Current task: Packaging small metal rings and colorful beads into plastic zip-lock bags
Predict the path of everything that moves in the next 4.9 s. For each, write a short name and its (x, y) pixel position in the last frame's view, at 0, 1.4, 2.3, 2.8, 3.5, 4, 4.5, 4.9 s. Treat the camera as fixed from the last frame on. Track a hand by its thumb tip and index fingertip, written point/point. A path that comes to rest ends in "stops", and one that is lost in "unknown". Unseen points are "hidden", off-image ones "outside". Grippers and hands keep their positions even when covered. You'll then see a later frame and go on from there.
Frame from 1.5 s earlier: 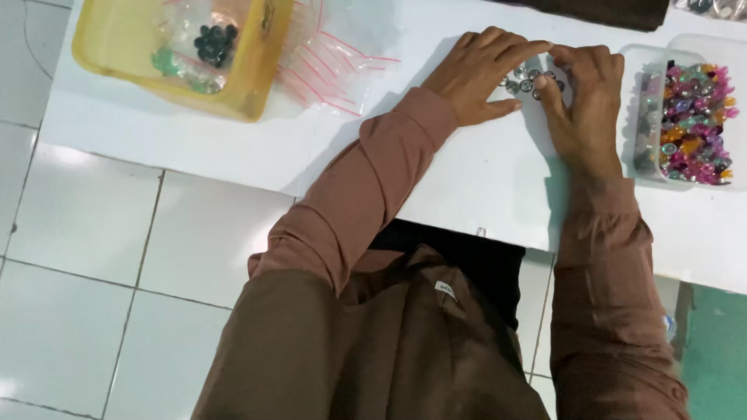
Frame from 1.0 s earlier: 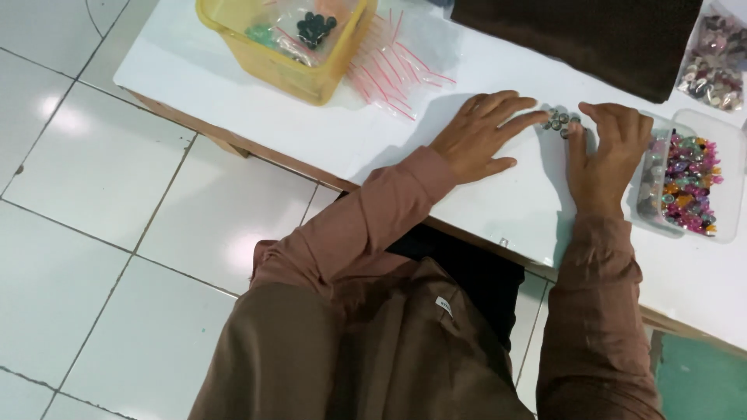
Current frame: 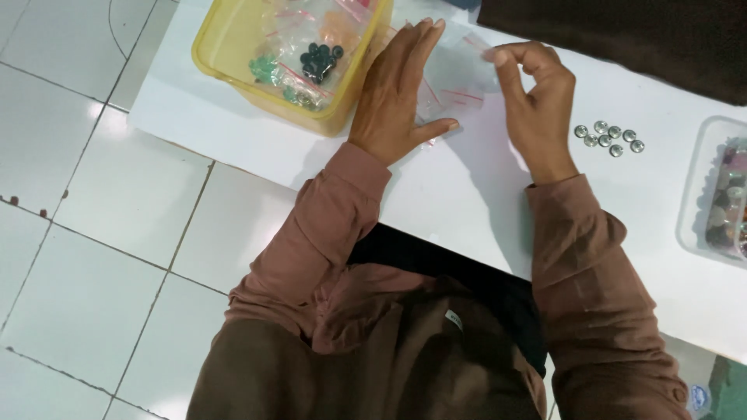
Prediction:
small clear zip-lock bag with red seal: (460, 64) (642, 106) (595, 116) (591, 113) (596, 104) (597, 102) (608, 85) (610, 98)
left hand: (461, 123)/(437, 29) (625, 106)/(619, 102) (576, 107)/(630, 93) (581, 109)/(614, 95) (602, 115)/(633, 82) (608, 111)/(632, 87) (631, 108)/(644, 66) (630, 124)/(645, 82)
right hand: (499, 50)/(487, 57) (657, 107)/(656, 118) (596, 128)/(587, 121) (596, 124)/(594, 119) (590, 127)/(601, 111) (595, 131)/(608, 102) (611, 153)/(623, 114) (630, 145)/(623, 129)

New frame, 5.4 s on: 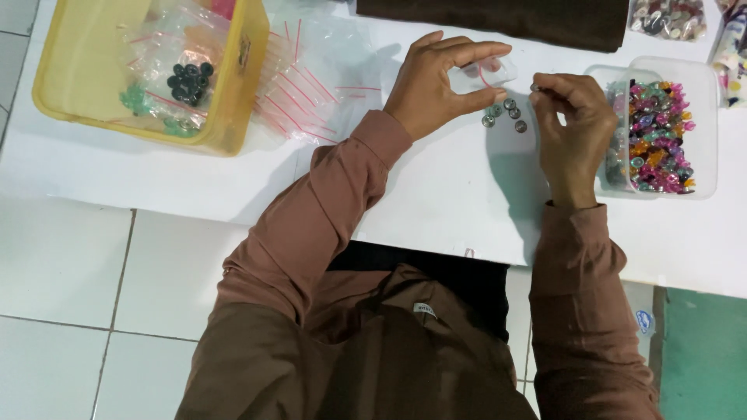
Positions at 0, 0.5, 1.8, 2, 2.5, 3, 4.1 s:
left hand: (505, 97)/(507, 51) (508, 92)/(506, 44) (503, 100)/(505, 55) (504, 102)/(505, 53) (500, 87)/(499, 39) (500, 93)/(503, 50) (505, 105)/(507, 64)
right hand: (537, 92)/(537, 78) (533, 60)/(516, 45) (537, 85)/(538, 76) (508, 67)/(504, 61) (492, 137)/(478, 108) (510, 111)/(502, 107) (506, 79)/(506, 69)

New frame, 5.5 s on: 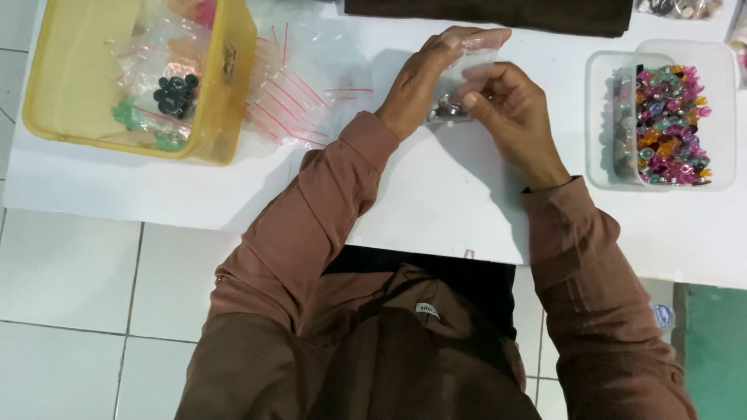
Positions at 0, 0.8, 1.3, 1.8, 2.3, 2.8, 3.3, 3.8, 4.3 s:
small clear zip-lock bag with red seal: (459, 84) (481, 90) (478, 93) (476, 98) (472, 93) (496, 76) (492, 63) (485, 66) (489, 70)
bunch of small silver metal rings: (448, 108) (473, 103) (469, 106) (467, 110) (465, 108) (487, 91) (491, 64) stops
left hand: (459, 41)/(497, 36) (491, 72)/(490, 69) (482, 70)/(479, 74) (487, 80)/(478, 84) (473, 57)/(485, 68) (482, 79)/(488, 54) (492, 92)/(488, 45) (484, 81)/(497, 47) (481, 77)/(488, 50)
right hand: (466, 97)/(467, 75) (505, 70)/(504, 70) (503, 73)/(504, 76) (491, 76)/(493, 85) (496, 76)/(492, 71) (514, 67)/(512, 61) (501, 72)/(505, 54) (493, 75)/(503, 72) (491, 79)/(503, 81)

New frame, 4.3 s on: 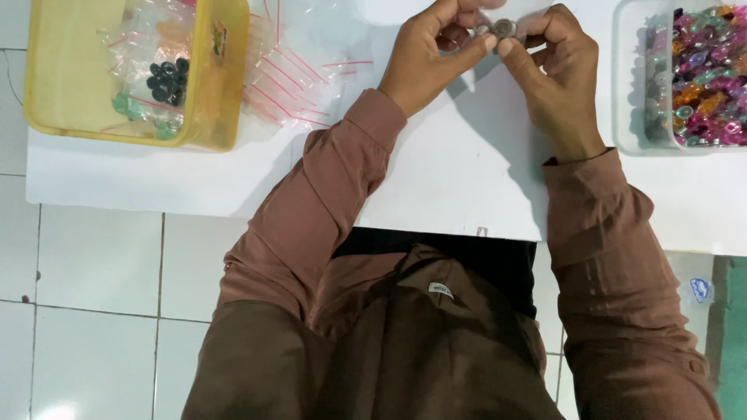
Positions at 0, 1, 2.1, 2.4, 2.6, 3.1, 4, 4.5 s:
small clear zip-lock bag with red seal: (500, 30) (492, 46) (486, 31) (488, 29) (488, 30) (486, 47) stops
bunch of small silver metal rings: (501, 30) (492, 49) (486, 29) (490, 26) (488, 27) (487, 52) (489, 44) (487, 52)
left hand: (491, 39)/(497, 7) (487, 34)/(483, 36) (493, 44)/(464, 41) (487, 39)/(479, 39) (489, 40)/(463, 46) (490, 34)/(480, 40) (491, 45)/(467, 55) (488, 37)/(491, 35)
right hand: (503, 40)/(516, 42) (502, 40)/(508, 47) (501, 40)/(504, 27) (502, 40)/(505, 38) (501, 42)/(506, 38) (504, 38)/(506, 37) (498, 43)/(497, 46) (498, 42)/(504, 46)

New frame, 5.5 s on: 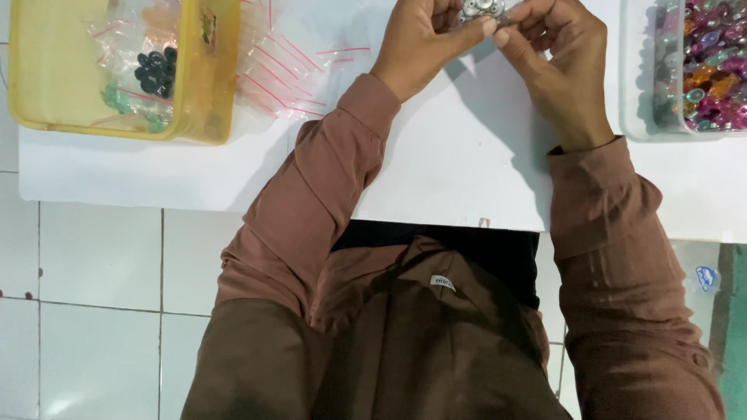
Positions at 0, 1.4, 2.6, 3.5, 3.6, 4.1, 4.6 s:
small clear zip-lock bag with red seal: (481, 14) (496, 21) (504, 30) (505, 18) (518, 28) (492, 24) (488, 26)
bunch of small silver metal rings: (481, 9) (484, 19) (502, 34) (494, 17) (488, 21) (494, 21) (488, 38)
left hand: (491, 21)/(457, 19) (496, 41)/(484, 18) (487, 13)/(477, 22) (503, 35)/(489, 22) (489, 37)/(481, 26) (503, 43)/(478, 24) (469, 18)/outside
right hand: (493, 28)/(507, 25) (515, 15)/(506, 38) (531, 12)/(526, 37) (499, 27)/(510, 20) (493, 27)/(510, 24) (515, 15)/(513, 23) (532, 17)/(544, 4)

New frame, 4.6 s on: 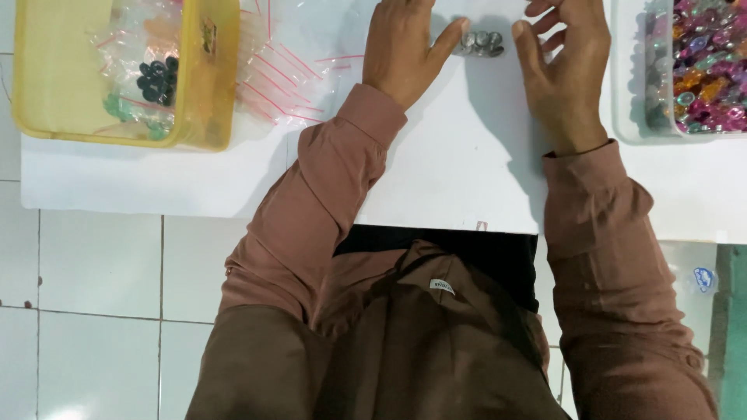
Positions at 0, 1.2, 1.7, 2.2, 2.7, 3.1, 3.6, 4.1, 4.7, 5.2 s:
small clear zip-lock bag with red seal: (481, 31) (500, 18) (487, 20) (491, 32) (491, 32) (483, 47) (483, 60) (473, 72) (433, 131) (268, 171)
bunch of small silver metal rings: (481, 43) (504, 25) (485, 31) (490, 41) (490, 41) (486, 54) (476, 85) (454, 101) (414, 159) (250, 206)
left hand: (463, 24)/(447, 5) (465, 19)/(480, 0) (467, 42)/(475, 25) (463, 36)/(478, 4) (478, 65)/(478, 16) (487, 57)/outside (467, 50)/(473, 47) (469, 56)/(467, 48) (431, 114)/(428, 108) (245, 155)/(241, 148)
right hand: (523, 23)/(534, 10) (526, 25)/(519, 27) (517, 47)/(487, 40) (516, 48)/(505, 9) (506, 41)/outside (504, 43)/(503, 35) (506, 56)/(518, 20) (473, 78)/(478, 72) (442, 141)/(448, 130) (311, 143)/(308, 131)

